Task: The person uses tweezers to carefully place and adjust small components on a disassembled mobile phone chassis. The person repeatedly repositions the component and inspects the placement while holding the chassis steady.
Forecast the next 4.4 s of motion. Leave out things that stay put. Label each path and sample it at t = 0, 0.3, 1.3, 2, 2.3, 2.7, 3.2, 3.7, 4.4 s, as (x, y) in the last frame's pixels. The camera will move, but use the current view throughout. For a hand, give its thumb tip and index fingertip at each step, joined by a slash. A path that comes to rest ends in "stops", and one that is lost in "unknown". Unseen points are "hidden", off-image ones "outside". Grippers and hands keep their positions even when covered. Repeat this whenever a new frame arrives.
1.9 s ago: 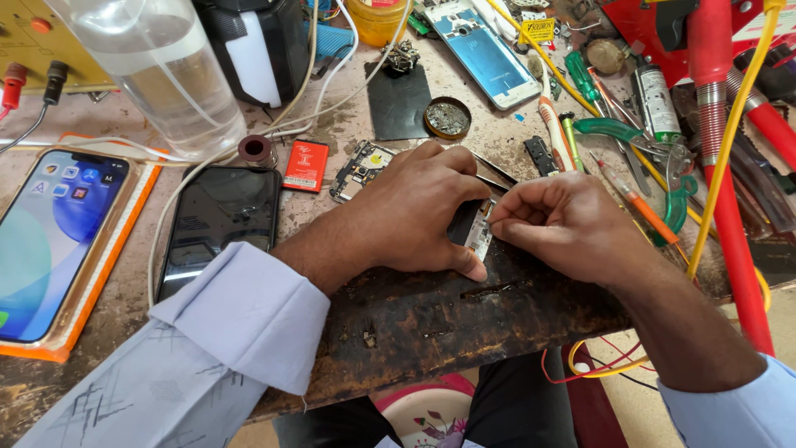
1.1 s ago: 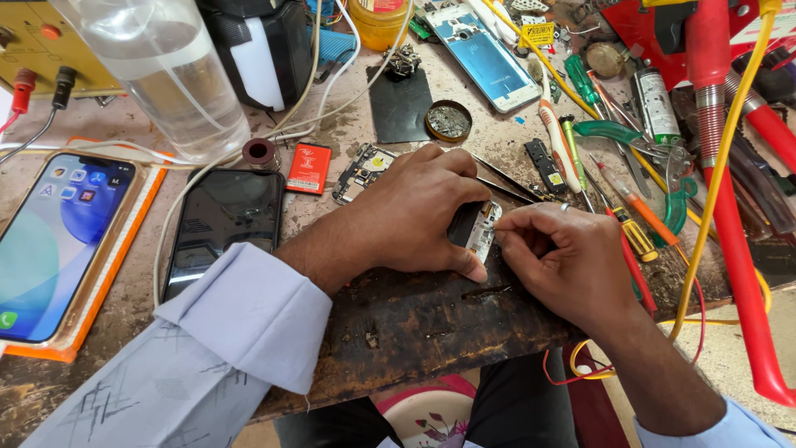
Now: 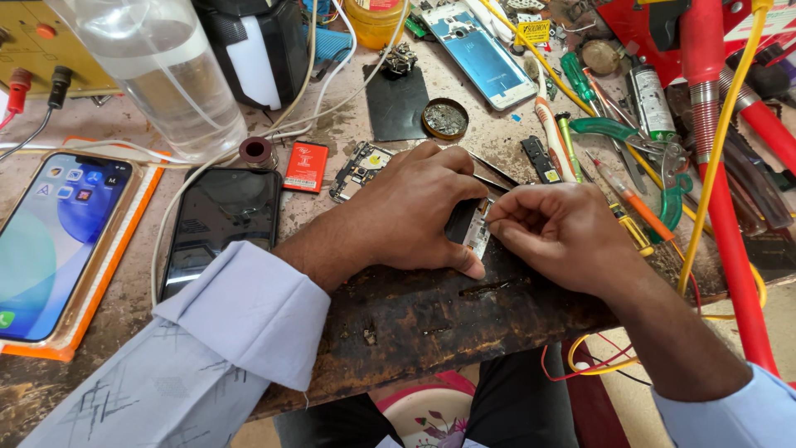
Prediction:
disassembled phone chassis: (468, 224) (470, 224) (469, 223) (470, 224) (470, 223) (470, 220) (473, 221) (480, 215) (483, 213)
left hand: (476, 280)/(483, 196) (476, 280)/(483, 193) (477, 279)/(482, 191) (475, 278)/(483, 192) (473, 279)/(484, 194) (475, 276)/(484, 192) (478, 277)/(486, 191) (479, 276)/(496, 168) (484, 276)/(495, 171)
right hand: (501, 229)/(499, 220) (503, 225)/(497, 220) (501, 232)/(497, 226) (497, 236)/(498, 227) (497, 244)/(493, 234) (504, 243)/(497, 228) (511, 236)/(511, 215) (521, 233)/(516, 219) (522, 230)/(520, 224)

